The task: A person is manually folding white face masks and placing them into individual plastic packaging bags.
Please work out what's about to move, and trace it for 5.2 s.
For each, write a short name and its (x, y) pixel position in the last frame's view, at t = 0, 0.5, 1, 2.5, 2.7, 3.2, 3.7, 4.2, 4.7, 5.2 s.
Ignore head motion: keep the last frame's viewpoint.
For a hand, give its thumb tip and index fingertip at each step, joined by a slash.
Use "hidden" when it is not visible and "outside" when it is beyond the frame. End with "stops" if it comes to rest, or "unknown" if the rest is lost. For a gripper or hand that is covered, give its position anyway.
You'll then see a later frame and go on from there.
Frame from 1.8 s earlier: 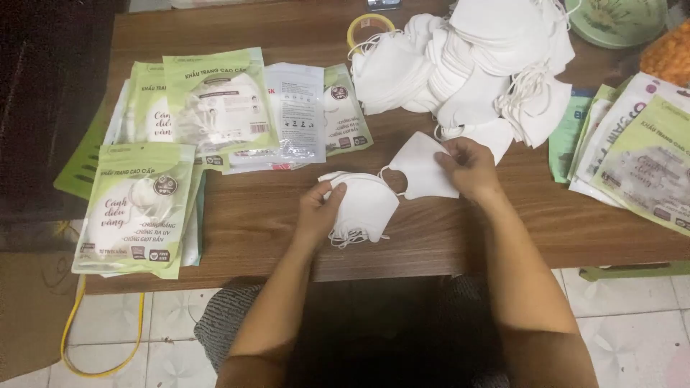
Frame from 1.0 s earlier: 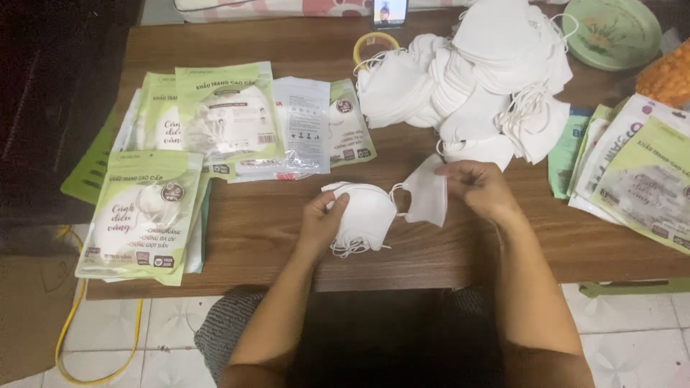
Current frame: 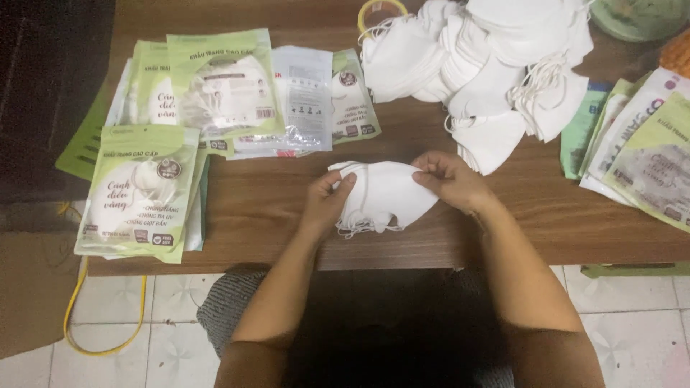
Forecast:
single white face mask: (399, 192) (383, 203) (378, 201) (374, 200) (374, 198) hidden hidden hidden hidden hidden
stack of white face masks: (357, 198) (364, 197) (368, 197) (369, 199) (370, 198) (371, 198) (370, 195) (367, 201) (375, 202) (378, 211)
left hand: (355, 174)/(358, 176) (358, 177)/(360, 178) (356, 177)/(359, 177) (356, 177)/(358, 179) (356, 175)/(359, 177) (364, 182)/(359, 172) (358, 180)/(335, 151) (344, 164)/(354, 161) (341, 183)/(357, 166) (361, 182)/(374, 181)
right hand: (412, 176)/(410, 175) (393, 185)/(390, 182) (388, 188)/(390, 180) (384, 192)/(388, 172) (385, 192)/(389, 171) (379, 189)/(380, 173) (405, 174)/(397, 153) (377, 206)/(372, 178) (376, 204)/(378, 187) (387, 221)/(386, 210)

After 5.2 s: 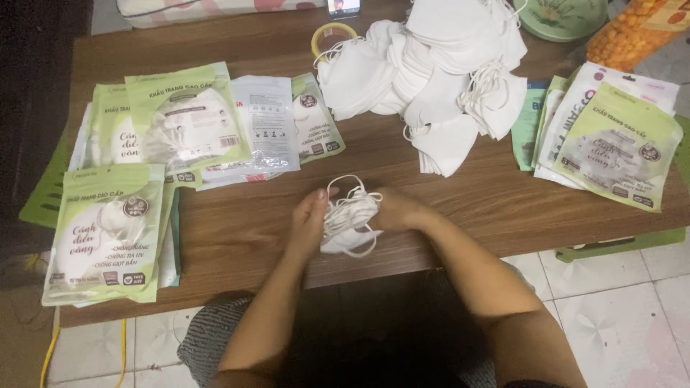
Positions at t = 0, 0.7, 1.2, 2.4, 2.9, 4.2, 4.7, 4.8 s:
stack of white face masks: (348, 221) (340, 203) (338, 222) (329, 217) stops
left hand: (326, 195)/(340, 192) (326, 188)/(319, 185) (319, 179)/(322, 183) (267, 217)/(293, 220) (262, 232)/(288, 233) (305, 175)/(331, 185) (309, 172)/(335, 182) (310, 173)/(336, 182)
right hand: (358, 229)/(357, 220) (345, 203)/(346, 185) (338, 220)/(334, 203) (345, 205)/(336, 188) (347, 198)/(342, 165) (343, 203)/(339, 194) (343, 204)/(337, 182) (346, 199)/(338, 189)

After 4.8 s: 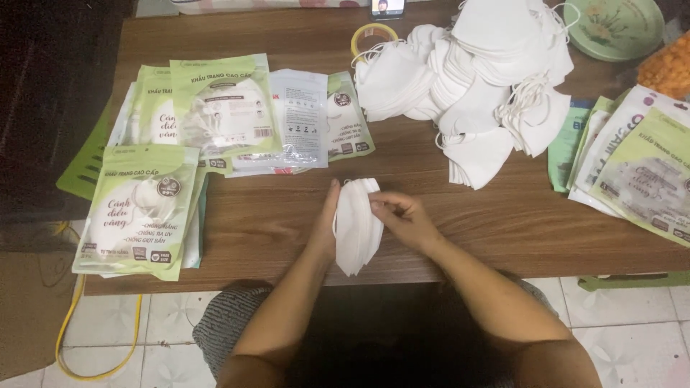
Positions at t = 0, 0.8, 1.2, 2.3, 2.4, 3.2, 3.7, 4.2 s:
right hand: (373, 205)/(366, 194) (367, 209)/(363, 199) (373, 207)/(363, 199) (375, 204)/(365, 202) (375, 202)/(365, 202) (370, 218)/(370, 177) (373, 213)/(368, 200) (372, 214)/(366, 194)

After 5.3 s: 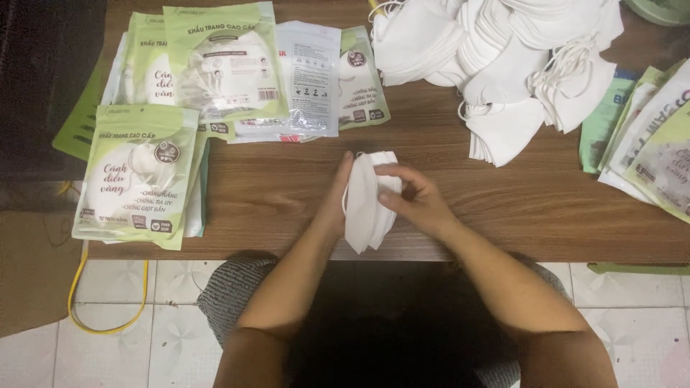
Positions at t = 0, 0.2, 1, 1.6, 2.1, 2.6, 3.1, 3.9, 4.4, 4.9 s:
stack of white face masks: (369, 200) (369, 200) (372, 200) (374, 201) (377, 203) (395, 163) (386, 167) (365, 161) (253, 129) (170, 138)
green plastic mask bag: (665, 164) (665, 164) (665, 164) (665, 164) (665, 164) (665, 164) (665, 164) (665, 164) (665, 164) outside
right hand: (380, 193)/(377, 168) (381, 194)/(378, 169) (382, 190)/(376, 168) (379, 195)/(379, 163) (380, 194)/(386, 156) (415, 158)/(429, 127) (394, 187)/(411, 135) (446, 160)/(444, 136) (623, 153)/(661, 144) (639, 161)/(650, 168)

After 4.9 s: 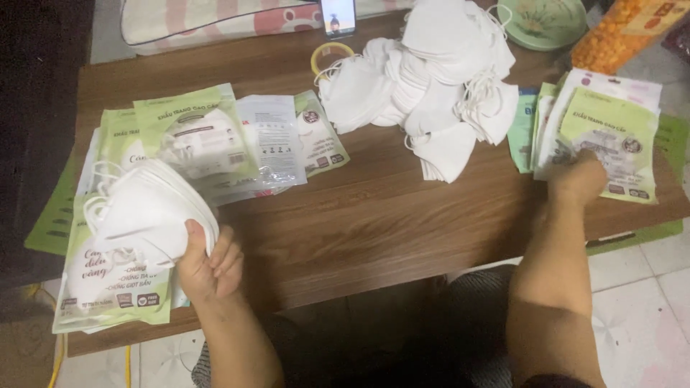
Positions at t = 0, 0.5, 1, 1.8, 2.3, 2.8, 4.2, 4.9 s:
stack of white face masks: (154, 211) (163, 220) (230, 204) (380, 241) (392, 199) (396, 204) stops
green plastic mask bag: (607, 145) (377, 186) (311, 246) (313, 249) (324, 245) (325, 243) (313, 260) (314, 257)
left hand: (195, 222)/(212, 215) (195, 220)/(210, 230) (249, 219)/(248, 220) (381, 260)/(371, 235) (360, 231)/(334, 204) (373, 248)/(359, 232) (343, 230)/(339, 214) (354, 242)/(345, 215)
right hand: (562, 157)/(572, 161) (367, 200)/(360, 176) (312, 262)/(302, 236) (385, 267)/(378, 243) (393, 214)/(400, 197) (401, 206)/(417, 189) (397, 210)/(411, 195) (399, 208)/(411, 194)

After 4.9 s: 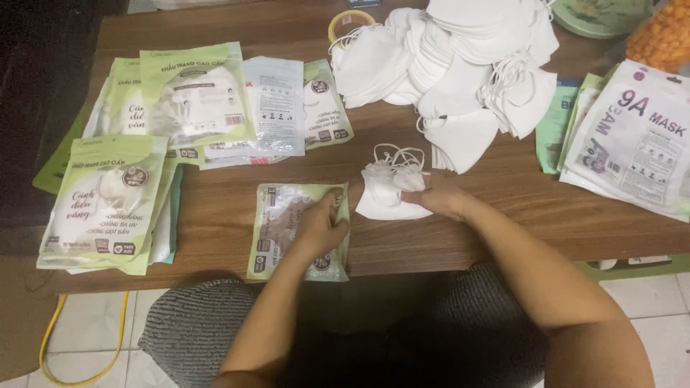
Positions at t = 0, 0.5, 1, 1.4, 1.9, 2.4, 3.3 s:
stack of white face masks: (392, 191) (367, 210) (372, 210) (371, 220) (368, 212) (369, 228) (344, 251)
green plastic mask bag: (300, 232) (308, 233) (313, 230) (298, 230) (296, 225) (302, 233) (358, 252)
left hand: (344, 222)/(340, 194) (338, 199)/(339, 192) (340, 203)/(339, 188) (340, 210)/(338, 191) (338, 207)/(332, 183) (355, 222)/(351, 185) (410, 280)/(422, 256)
right hand: (397, 192)/(416, 181) (370, 219)/(373, 201) (382, 217)/(381, 208) (382, 225)/(379, 217) (371, 226)/(369, 214) (364, 238)/(357, 229) (392, 245)/(386, 229)

